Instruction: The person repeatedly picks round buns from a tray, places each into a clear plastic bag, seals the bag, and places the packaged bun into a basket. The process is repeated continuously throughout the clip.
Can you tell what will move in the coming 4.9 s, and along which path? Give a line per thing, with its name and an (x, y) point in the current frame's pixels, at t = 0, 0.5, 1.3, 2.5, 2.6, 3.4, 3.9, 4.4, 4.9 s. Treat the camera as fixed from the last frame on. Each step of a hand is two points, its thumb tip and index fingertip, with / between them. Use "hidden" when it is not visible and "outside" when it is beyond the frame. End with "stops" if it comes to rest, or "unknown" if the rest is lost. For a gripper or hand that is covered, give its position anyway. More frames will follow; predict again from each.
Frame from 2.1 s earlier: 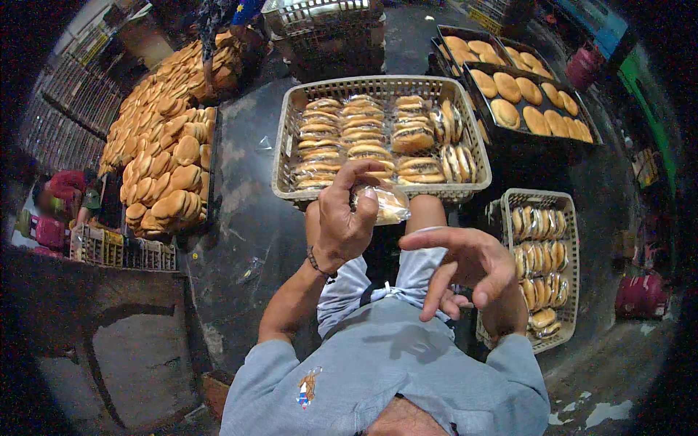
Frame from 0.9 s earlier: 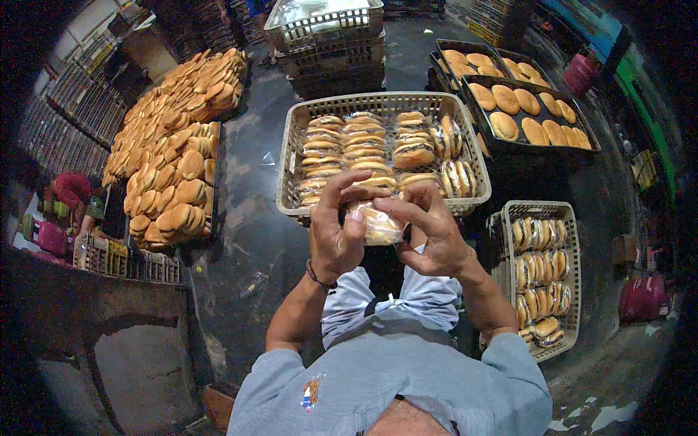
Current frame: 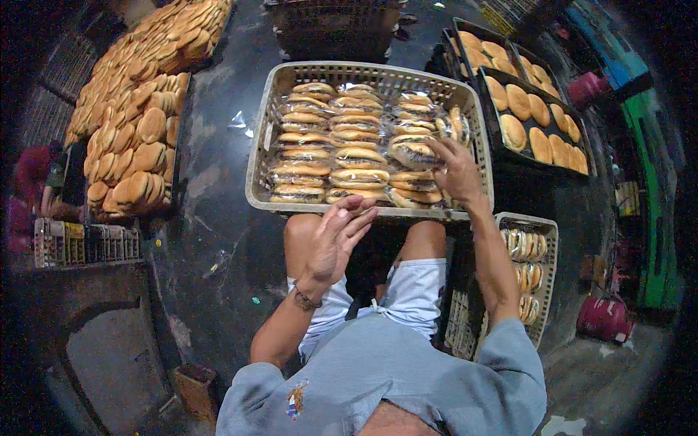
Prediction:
filled bun in clear bag: (413, 179) hidden hidden (427, 268) (441, 263) (386, 234) (404, 246) (421, 261) (411, 289)
left hand: (341, 210)/(357, 199) (296, 236)/(304, 223) (349, 254)/(282, 215) (338, 259)/(347, 247) (326, 250)/(331, 236) (386, 271)/(366, 196) (406, 301)/(405, 218) (416, 305)/(423, 246) (398, 265)/(409, 257)
right hand: (438, 169)/(428, 141) (436, 173)/(432, 158) (372, 179)/(367, 159) (489, 267)/(480, 267) (494, 265)/(489, 262) (417, 254)/(421, 252) (443, 237)/(428, 235) (429, 303)/(477, 232) (432, 300)/(440, 275)

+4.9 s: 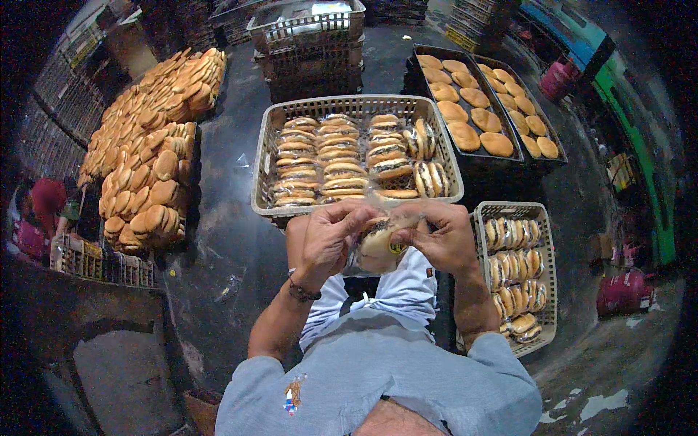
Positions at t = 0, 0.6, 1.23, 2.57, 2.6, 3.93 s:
filled bun in clear bag: (381, 242) (380, 253) (376, 246) (334, 249) (337, 249) (332, 257)
left hand: (359, 212)/(371, 211) (384, 248)/(383, 230) (368, 231)/(369, 211) (322, 238)/(328, 235) (323, 237)/(331, 235) (322, 219)/(344, 224)
right hand: (395, 241)/(394, 215) (397, 239)/(398, 225) (387, 228)/(384, 212) (340, 235)/(339, 230) (344, 232)/(343, 228) (427, 322)/(428, 325)

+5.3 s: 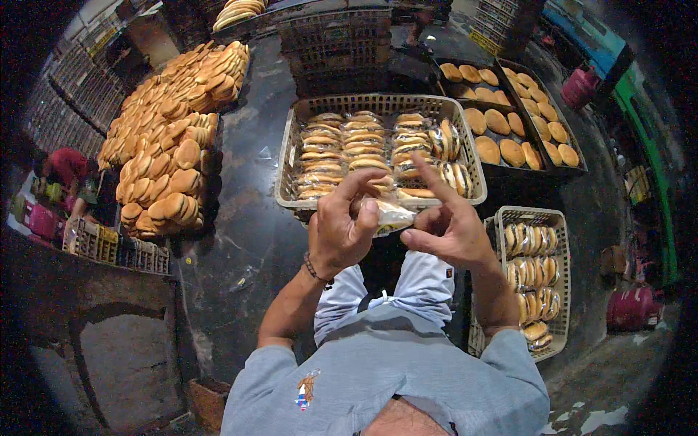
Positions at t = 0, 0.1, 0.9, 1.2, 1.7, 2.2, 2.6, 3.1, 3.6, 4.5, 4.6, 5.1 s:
filled bun in clear bag: (386, 216) (388, 215) (390, 187) (416, 163) (414, 175) (420, 177) stops
filled bun in clear bag: (416, 193) (416, 193) (416, 193) (416, 193) (416, 193) (416, 193) (425, 179) (418, 199) (383, 182) (381, 177) (388, 177) (406, 197)
left hand: (375, 201)/(377, 174) (377, 202)/(378, 170) (357, 176)/(384, 179) (343, 190)/(374, 197) (294, 213)/(322, 215) (292, 214)/(317, 214) (322, 218)/(334, 213) (397, 210)/(383, 156) (373, 190)/(372, 162) (390, 211)/(369, 150) (402, 211)/(380, 151) (413, 223)/(416, 178)
right hand: (413, 248)/(398, 187) (404, 243)/(406, 175) (398, 226)/(405, 183) (434, 185)/(427, 157) (423, 180)/(418, 170) (445, 188)/(445, 186) (447, 164)/(448, 168) (415, 166)/(408, 159) (420, 190)/(416, 193) (428, 187)/(437, 163) (413, 208)/(440, 159) (409, 218)/(438, 158)

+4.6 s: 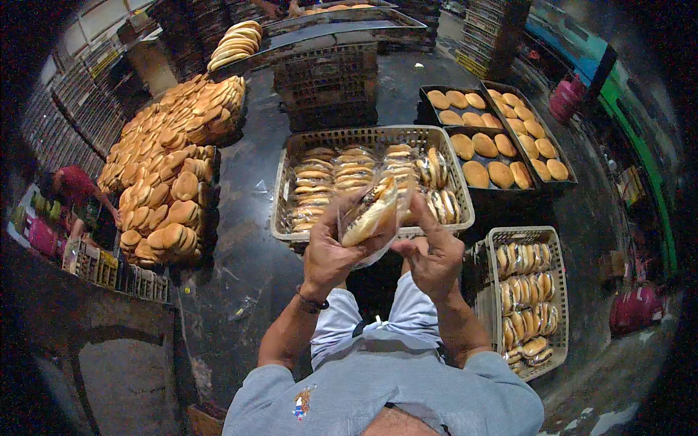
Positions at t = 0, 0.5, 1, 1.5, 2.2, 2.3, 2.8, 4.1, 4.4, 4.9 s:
filled bun in clear bag: (369, 215) (390, 231) (392, 257) (380, 280) (389, 278) (386, 273) (383, 269) (317, 268) (350, 268) (358, 288)
left hand: (384, 245)/(362, 190) (396, 255)/(396, 213) (377, 229)/(387, 223) (390, 253)/(387, 257) (388, 257)/(386, 254) (387, 255)/(386, 252) (382, 246)/(382, 228) (326, 266)/(326, 265) (328, 250)/(344, 252) (334, 253)/(355, 260)
right hand: (394, 241)/(419, 193) (391, 251)/(415, 193) (404, 241)/(408, 222) (400, 278)/(396, 262) (400, 252)/(419, 246) (401, 255)/(413, 249) (403, 247)/(396, 236) (335, 266)/(338, 261) (369, 250)/(367, 244) (447, 322)/(449, 323)

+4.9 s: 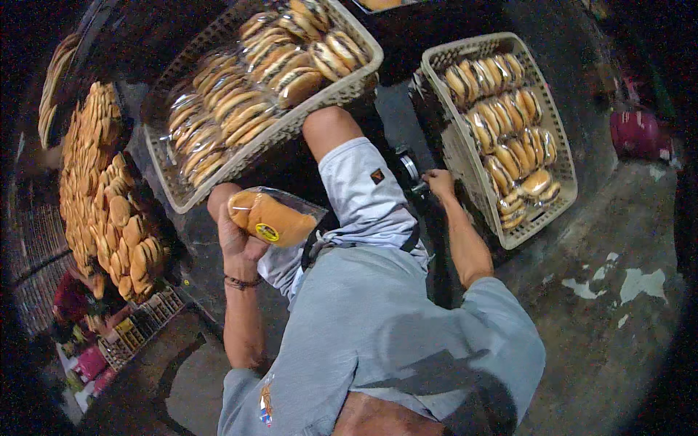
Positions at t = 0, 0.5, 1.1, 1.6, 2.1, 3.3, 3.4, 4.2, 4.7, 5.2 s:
filled bun in clear bag: (273, 217) (254, 218) (250, 209) (228, 188) (212, 213) (259, 139) (269, 135) (303, 82) (310, 85) (310, 85)
filled bun in clear bag: (258, 24) (258, 24) (258, 24) (258, 24) (258, 24) (258, 24) (258, 24) (258, 24) (251, 34) (153, 130)
left hand: (228, 195)/(251, 188) (209, 192)/(235, 184) (200, 195)/(222, 181) (193, 191)/(198, 160) (177, 221)/(177, 178) (216, 148)/(243, 124) (226, 145)/(259, 125) (210, 204)/(225, 189) (230, 197)/(231, 192) (162, 170)/(149, 149)
right hand: (421, 175)/(426, 174) (424, 192)/(426, 191) (433, 197)/(435, 194) (388, 300)/(286, 222) (228, 252)/(193, 172) (282, 177)/(248, 135) (296, 154)/(258, 121) (323, 83)/(318, 80) (250, 41)/(247, 43) (141, 83)/(121, 85)

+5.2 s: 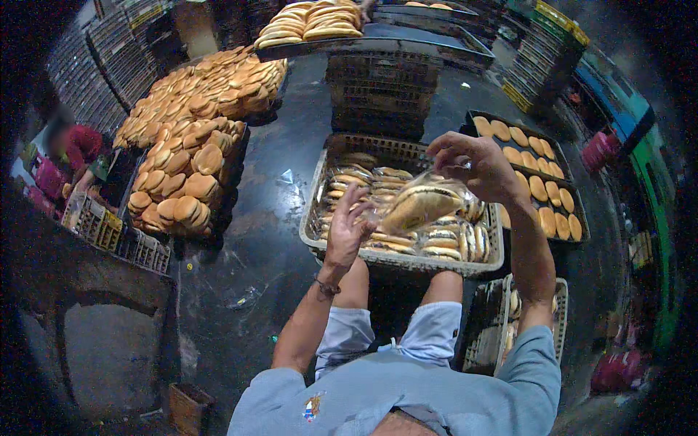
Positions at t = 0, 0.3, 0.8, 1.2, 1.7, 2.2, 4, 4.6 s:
filled bun in clear bag: (421, 206) (441, 261) (433, 273) (426, 260) (448, 261) (445, 294) (440, 315) (376, 270)
left hand: (374, 222)/(363, 193) (378, 237)/(382, 232) (431, 288)/(427, 238) (425, 271)/(416, 230) (438, 296)/(437, 237) (430, 314)/(454, 273) (434, 299)/(442, 285) (368, 278)/(367, 262)
right hand: (441, 175)/(432, 157) (480, 216)/(472, 197) (496, 231)/(505, 204) (448, 272)/(444, 273) (456, 287)/(495, 251) (452, 305)/(477, 267) (462, 303)/(456, 289) (386, 280)/(385, 270)

